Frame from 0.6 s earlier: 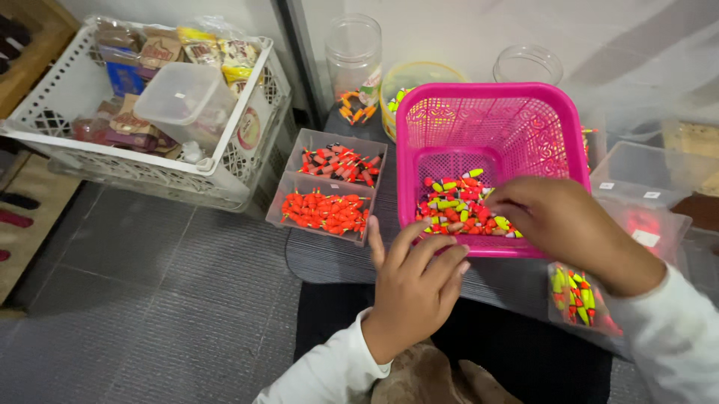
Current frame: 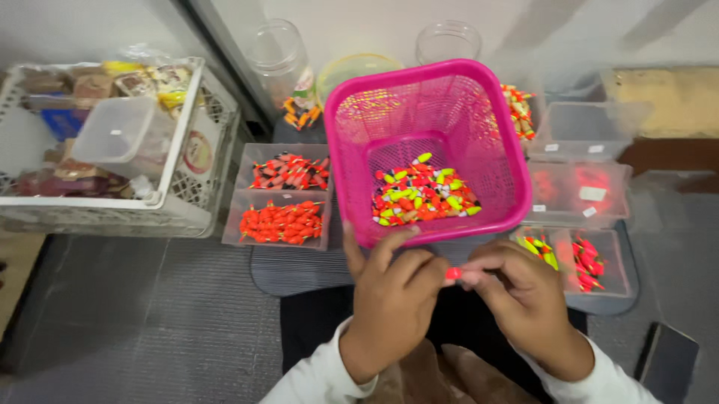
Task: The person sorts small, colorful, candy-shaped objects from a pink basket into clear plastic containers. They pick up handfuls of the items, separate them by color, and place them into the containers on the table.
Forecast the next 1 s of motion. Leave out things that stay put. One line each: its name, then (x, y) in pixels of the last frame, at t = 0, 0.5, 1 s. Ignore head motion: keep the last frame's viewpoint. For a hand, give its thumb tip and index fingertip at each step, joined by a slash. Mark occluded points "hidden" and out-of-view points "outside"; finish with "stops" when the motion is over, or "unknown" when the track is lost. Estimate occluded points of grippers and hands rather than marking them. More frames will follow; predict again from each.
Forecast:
small red-orange float: (454, 274) (500, 68) hidden
left hand: (439, 277)/(449, 272) (418, 269)/(412, 252) (402, 267)/(404, 255)
right hand: (467, 271)/(462, 274) (513, 59)/(525, 65) (432, 69)/(446, 73)

